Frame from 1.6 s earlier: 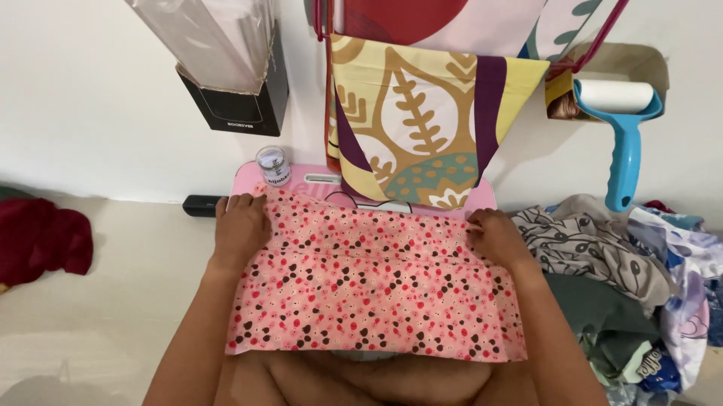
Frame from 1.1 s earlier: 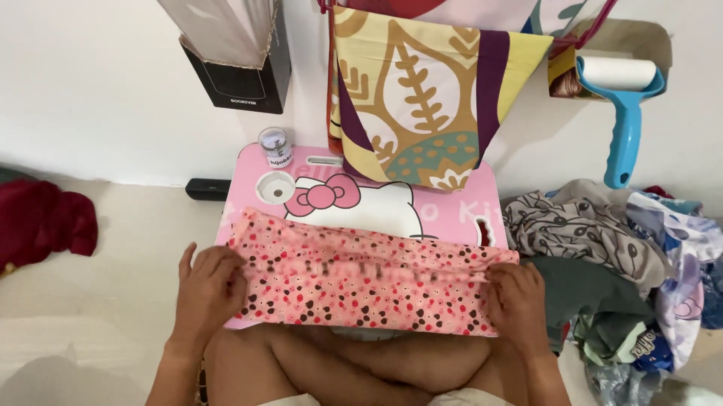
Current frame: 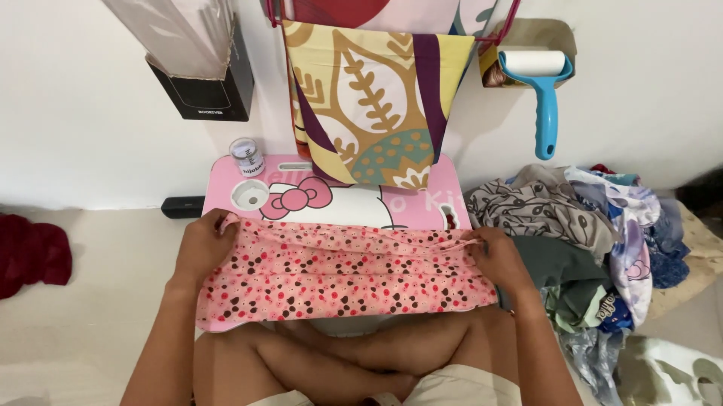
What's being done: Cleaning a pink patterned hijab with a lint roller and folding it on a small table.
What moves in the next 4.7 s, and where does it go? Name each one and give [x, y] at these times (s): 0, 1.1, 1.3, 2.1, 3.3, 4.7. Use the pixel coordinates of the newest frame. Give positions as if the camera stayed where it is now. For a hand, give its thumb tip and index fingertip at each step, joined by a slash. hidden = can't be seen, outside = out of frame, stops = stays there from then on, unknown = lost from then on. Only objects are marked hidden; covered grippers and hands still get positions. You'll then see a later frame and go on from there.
left hand: [235, 227]/[233, 217] [208, 271]/[213, 262] [216, 264]/[219, 255] [197, 269]/[202, 265] [193, 306]/[194, 296] [190, 305]/[193, 294]
right hand: [470, 251]/[465, 239] [485, 273]/[476, 263] [478, 280]/[468, 262] [496, 272]/[492, 267] [486, 326]/[491, 311] [477, 314]/[488, 322]

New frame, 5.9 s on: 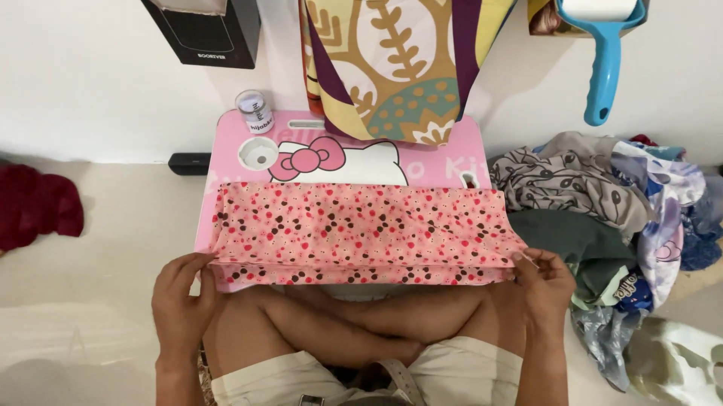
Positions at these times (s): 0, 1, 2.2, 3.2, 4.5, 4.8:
pink patterned hijab: [361, 235] [357, 220] [351, 223] stops
left hand: [202, 268]/[210, 255] [257, 213]/[237, 189] [215, 247]/[213, 260] [212, 253]/[205, 248] [326, 263]/[305, 231] [304, 260]/[295, 228]
right hand: [516, 254]/[527, 253] [455, 218]/[463, 196] [490, 256]/[480, 244] [491, 260]/[479, 246] [414, 239]/[414, 213] [405, 243]/[414, 213]

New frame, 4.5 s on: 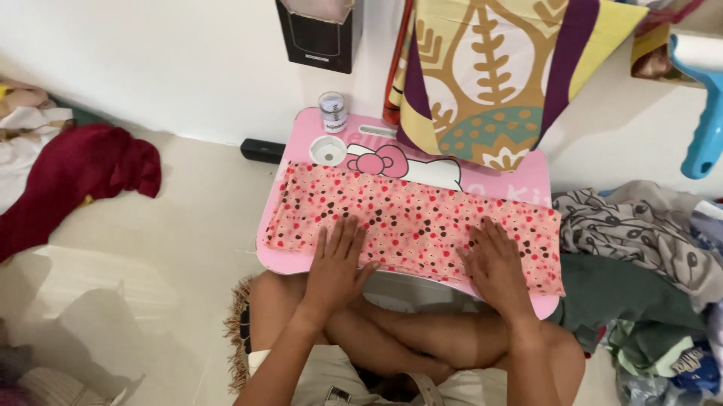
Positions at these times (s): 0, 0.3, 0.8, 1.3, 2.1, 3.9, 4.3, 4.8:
blue lint roller: [712, 88] [712, 88] [712, 88] [712, 88] [712, 88] outside [388, 178] [501, 220]
left hand: [380, 261]/[364, 227] [359, 254]/[354, 222] [401, 223]/[403, 199] [341, 207]/[327, 180] [313, 203]/[299, 173] unknown
right hand: [468, 255]/[472, 230] [459, 257]/[470, 230] [408, 221]/[415, 194] [491, 233]/[511, 206] [483, 224]/[505, 198] outside [405, 191]/[400, 174] [520, 229]/[511, 212]

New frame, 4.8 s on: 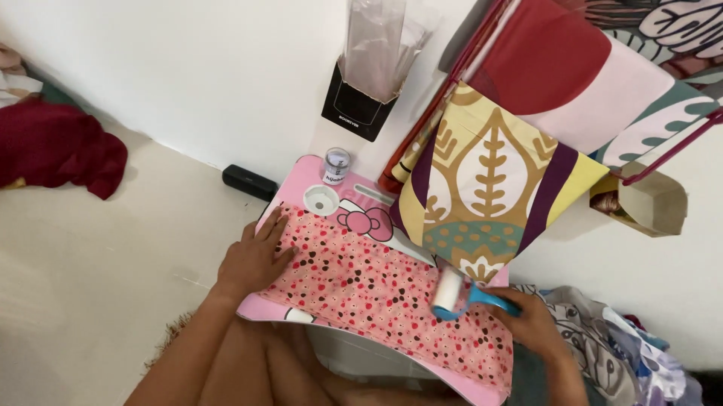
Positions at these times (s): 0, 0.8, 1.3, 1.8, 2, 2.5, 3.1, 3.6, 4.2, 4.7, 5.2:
blue lint roller: [471, 295] [368, 262] [483, 319] [384, 289] [473, 331] [418, 292] [529, 357] [436, 280] [473, 306] [322, 235] [440, 301]
left hand: [293, 250]/[286, 219] [295, 248]/[287, 218] [296, 244]/[286, 213] [296, 244]/[286, 212] [297, 244]/[286, 212] [296, 246]/[287, 216] [296, 247]/[286, 218] [298, 246]/[287, 217] [296, 243]/[286, 212] [285, 228]/[281, 210] [283, 226]/[281, 209]
right hand: [489, 307]/[483, 290] [388, 275]/[380, 259] [496, 335]/[496, 317] [401, 302]/[394, 281] [487, 348]/[483, 327] [432, 307]/[427, 290] [547, 374]/[543, 353] [459, 296]/[455, 281] [491, 319]/[488, 301] [338, 252]/[331, 234] [452, 317]/[451, 297]

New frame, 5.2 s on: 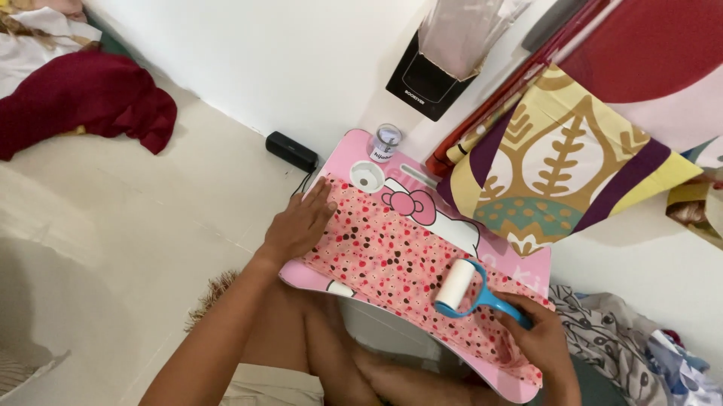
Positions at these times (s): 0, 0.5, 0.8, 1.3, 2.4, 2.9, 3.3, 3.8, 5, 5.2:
blue lint roller: [480, 295] [367, 243] [490, 307] [551, 339] [357, 216] [344, 202] [636, 271] outside outside outside
left hand: [332, 203]/[328, 185] [329, 209]/[326, 191] [329, 216]/[326, 191] [362, 219]/[351, 183] [440, 299]/[429, 273] [432, 303]/[434, 259] [435, 298]/[432, 256] [423, 286]/[428, 255] [436, 310]/[440, 266] [381, 305]/[380, 247]
right hand: [491, 313]/[492, 292] [386, 261]/[381, 241] [505, 324]/[500, 304] [568, 361]/[570, 342] [371, 232]/[364, 214] [363, 218]/[358, 197] [639, 302]/[658, 286] outside [545, 386]/[561, 363] [465, 376]/[503, 324]

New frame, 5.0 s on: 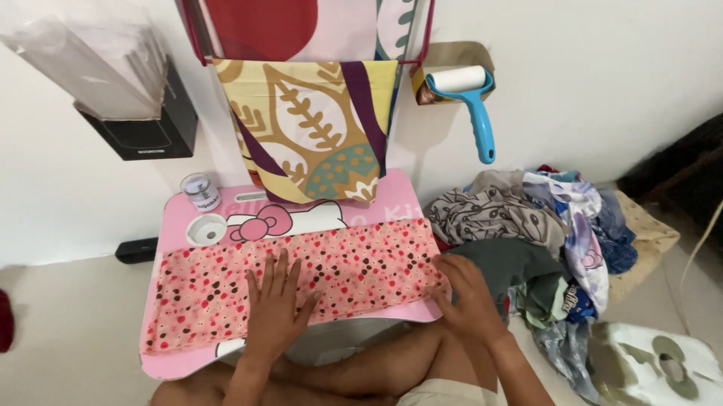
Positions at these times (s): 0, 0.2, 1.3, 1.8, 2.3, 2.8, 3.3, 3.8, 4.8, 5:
pink patterned hijab: [299, 282] [299, 282] [312, 305] [301, 298] [315, 288] [313, 284] [314, 286] [310, 282] stops
left hand: [316, 294]/[298, 257] [271, 326]/[236, 279] [146, 382]/[158, 352] [118, 260]/[122, 254] [170, 260]/[167, 258] [168, 259]/[162, 245] [170, 254]/[168, 255] [171, 250]/[168, 249] [216, 257]/[209, 248] [230, 267]/[216, 247]
right hand: [428, 289]/[430, 262] [379, 326]/[379, 263] [459, 310]/[445, 298] [446, 223]/[449, 230] [421, 229]/[426, 227] [420, 228]/[423, 228] [421, 226]/[426, 231] [417, 224]/[421, 238] [354, 257]/[368, 234] [359, 258]/[372, 237]

